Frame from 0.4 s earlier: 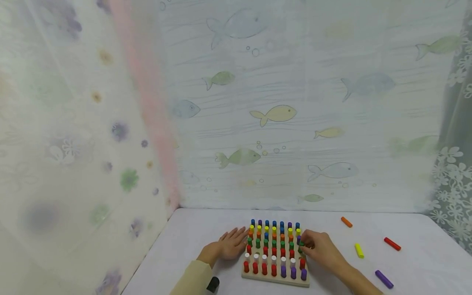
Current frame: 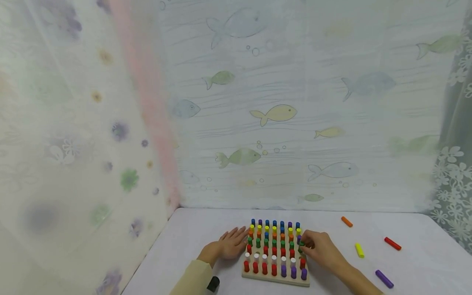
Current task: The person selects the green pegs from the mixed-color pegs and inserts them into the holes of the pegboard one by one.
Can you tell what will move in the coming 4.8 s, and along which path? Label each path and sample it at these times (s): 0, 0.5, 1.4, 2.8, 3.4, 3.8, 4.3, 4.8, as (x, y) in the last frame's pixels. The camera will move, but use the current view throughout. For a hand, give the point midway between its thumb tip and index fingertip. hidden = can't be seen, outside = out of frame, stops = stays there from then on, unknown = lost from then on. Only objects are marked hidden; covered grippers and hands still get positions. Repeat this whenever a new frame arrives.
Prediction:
green peg: hidden (333, 266) (333, 266) (326, 265) (322, 261) (315, 255) (308, 250) (303, 254)
right hand: (297, 247) (303, 243) (326, 251) (318, 264) (313, 257) (309, 250) (304, 246) (299, 251)

